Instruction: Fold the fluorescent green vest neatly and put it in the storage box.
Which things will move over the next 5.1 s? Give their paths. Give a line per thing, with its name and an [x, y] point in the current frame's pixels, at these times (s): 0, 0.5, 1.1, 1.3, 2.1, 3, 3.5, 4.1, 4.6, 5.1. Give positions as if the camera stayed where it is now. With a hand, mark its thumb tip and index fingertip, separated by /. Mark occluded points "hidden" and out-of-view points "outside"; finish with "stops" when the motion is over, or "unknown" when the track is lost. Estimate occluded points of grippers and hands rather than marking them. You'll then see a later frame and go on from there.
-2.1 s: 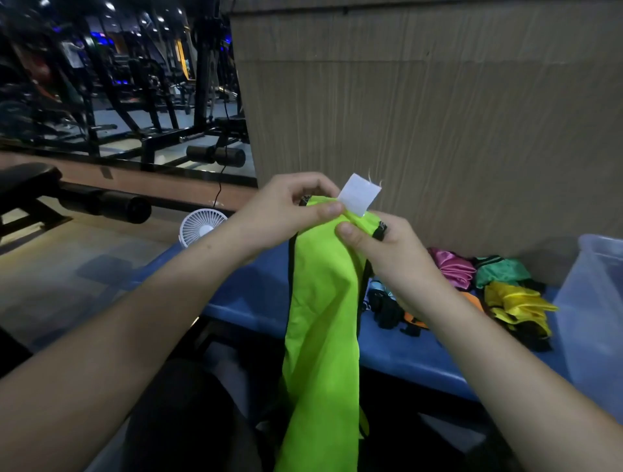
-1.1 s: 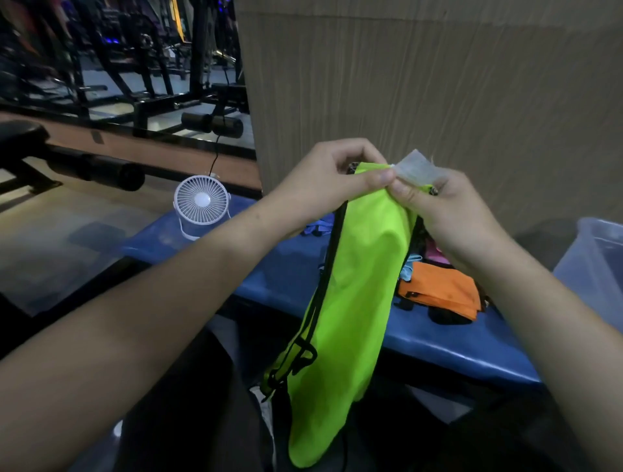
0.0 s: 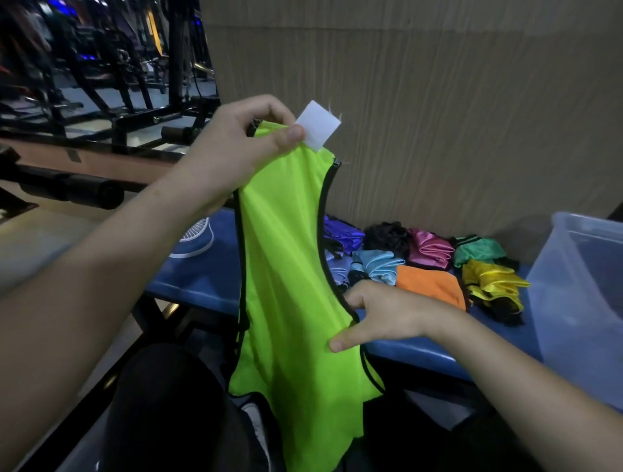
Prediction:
fluorescent green vest: [297, 316] [298, 332] [292, 329] [298, 332] [352, 338] [315, 312] [345, 379] [341, 367] [386, 352] [379, 350]
left hand: [307, 129]/[298, 135] [268, 139]/[260, 141] [251, 135]/[244, 142] [267, 143]/[261, 148] [362, 263]/[359, 261] [330, 234]/[320, 237] [299, 213]/[286, 216] [305, 250]/[322, 255] [332, 331]/[331, 313] [395, 296]/[391, 271]
right hand: [328, 348]/[344, 341] [370, 350]/[374, 334] [420, 284]/[406, 280] [421, 270]/[399, 261] [365, 238]/[366, 230] [408, 244]/[385, 239] [414, 257]/[421, 270] [404, 263]/[391, 275] [409, 220]/[390, 228] [398, 218]/[381, 233]

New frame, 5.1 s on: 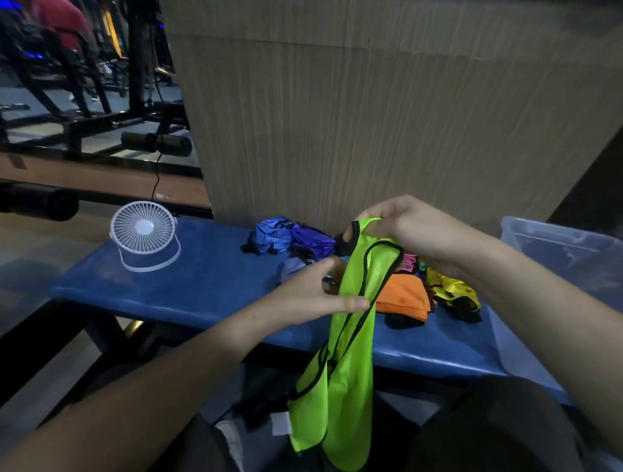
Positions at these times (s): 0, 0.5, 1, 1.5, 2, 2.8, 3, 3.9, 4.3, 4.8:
fluorescent green vest: [350, 355] [351, 335] [369, 316] [362, 310] [370, 317] [356, 346] [342, 348] [345, 344] [333, 353] [325, 350]
left hand: [364, 302]/[360, 277] [336, 342]/[333, 318] [344, 330]/[336, 322] [338, 324]/[339, 305] [304, 343]/[307, 324] [278, 261]/[273, 265] [282, 249]/[282, 251] [342, 228]/[328, 236] [348, 239]/[354, 244] [350, 252]/[357, 240]
right hand: [364, 227]/[348, 241] [382, 207]/[363, 219] [399, 175]/[378, 183] [410, 171]/[388, 179] [445, 158]/[425, 163] [418, 205]/[406, 203] [416, 221]/[412, 220] [365, 244]/[356, 251] [356, 244]/[345, 246] [356, 240]/[339, 245]

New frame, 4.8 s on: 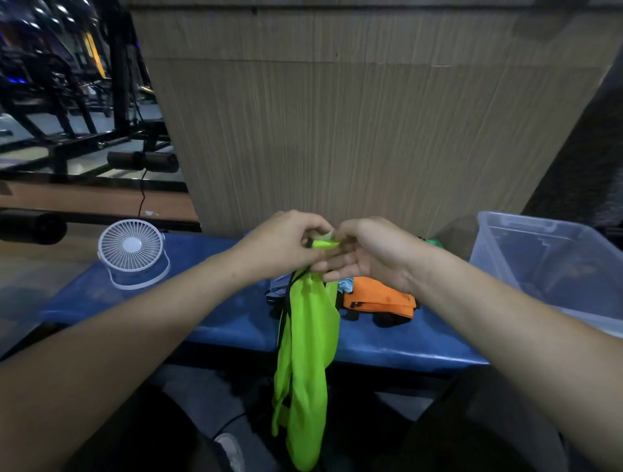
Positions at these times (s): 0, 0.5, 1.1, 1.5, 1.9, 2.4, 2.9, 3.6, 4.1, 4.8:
fluorescent green vest: [310, 350] [316, 342] [323, 325] [314, 336] [284, 337] [286, 327] [285, 336] [293, 335] [290, 330] [318, 306]
left hand: [328, 255]/[334, 243] [309, 235]/[311, 223] [278, 199]/[296, 203] [315, 235]/[311, 198] [307, 243]/[300, 233] [308, 224]/[307, 221] [287, 214]/[283, 213] [264, 217]/[260, 217] [271, 213]/[268, 212] [255, 185]/[250, 178]
right hand: [333, 243]/[317, 249] [329, 244]/[332, 254] [326, 198]/[321, 188] [311, 219]/[314, 202] [310, 252]/[324, 246] [292, 300]/[290, 282] [310, 337]/[321, 322] [335, 334]/[333, 309] [339, 331]/[360, 315] [353, 269]/[370, 272]

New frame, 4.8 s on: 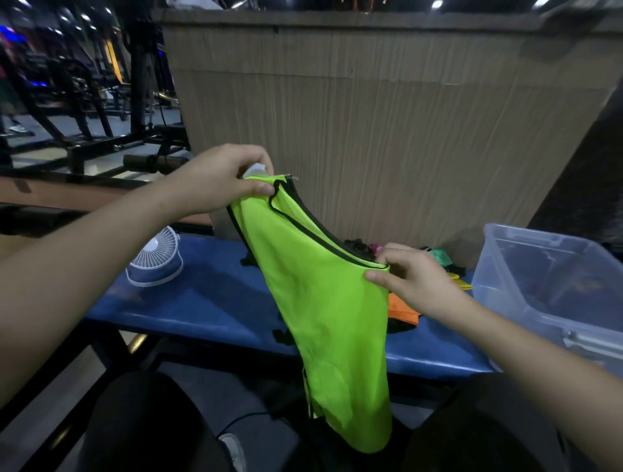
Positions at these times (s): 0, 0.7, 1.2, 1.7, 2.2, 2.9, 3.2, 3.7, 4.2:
fluorescent green vest: [329, 307] [287, 298] [289, 252] [298, 234] [298, 235] [290, 285] [299, 299] [289, 305] [295, 311]
left hand: [274, 191]/[270, 184] [241, 90]/[240, 83] [278, 104]/[278, 99] [292, 97]/[291, 92] [288, 103]/[286, 100] [287, 215]/[285, 214] [290, 312]/[288, 311] [282, 392]/[288, 373] [284, 258]/[280, 252]
right hand: [363, 273]/[379, 276] [343, 262]/[368, 248] [322, 218]/[326, 194] [326, 190]/[327, 183] [320, 186]/[323, 183] [335, 265]/[331, 255] [334, 300]/[329, 290] [344, 308]/[327, 302] [327, 265]/[327, 251]

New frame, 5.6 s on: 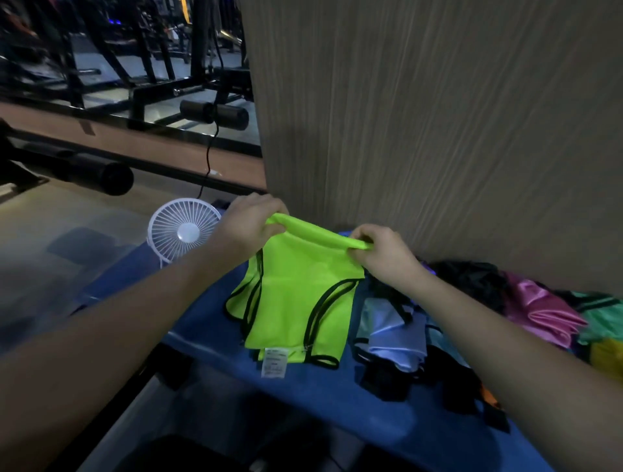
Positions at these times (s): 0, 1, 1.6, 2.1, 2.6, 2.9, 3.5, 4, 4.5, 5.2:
fluorescent green vest: [300, 284] [293, 327] [286, 333] [286, 327] [283, 324] [276, 331] [275, 339] [268, 341] [297, 306] [295, 311]
left hand: [282, 226]/[282, 218] [283, 301]/[283, 281] [265, 299]/[264, 272] [246, 311]/[246, 288] [226, 312]/[242, 302] [237, 345]/[238, 329] [254, 343]/[239, 339] [282, 326]/[263, 314] [294, 291]/[293, 278] [284, 300]/[280, 287]
right hand: [353, 253]/[350, 249] [304, 333]/[301, 304] [309, 321]/[304, 299] [324, 312]/[321, 289] [327, 320]/[321, 301] [314, 366]/[317, 336] [323, 340]/[334, 343] [296, 325]/[307, 331] [321, 297]/[322, 290] [317, 309]/[324, 279]

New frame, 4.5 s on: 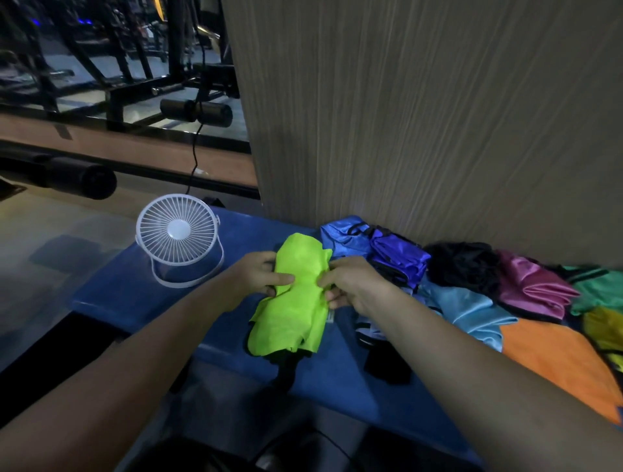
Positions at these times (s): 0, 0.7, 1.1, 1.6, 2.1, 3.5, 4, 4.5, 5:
fluorescent green vest: [295, 297] [294, 302] [293, 299] [285, 329] [282, 332] [288, 329] [286, 335] [427, 322] outside
left hand: [292, 282]/[290, 269] [282, 292]/[277, 279] [276, 299]/[282, 280] [273, 317]/[271, 312] [278, 351]/[278, 328] [279, 337]/[259, 297] [282, 348]/[276, 299] [411, 333]/[413, 260] outside
right hand: [319, 286]/[320, 279] [316, 298]/[321, 268] [311, 298]/[314, 282] [302, 320]/[288, 325] [277, 341]/[293, 290] [294, 338]/[318, 290] [296, 353]/[301, 298] [441, 354]/[457, 277] outside

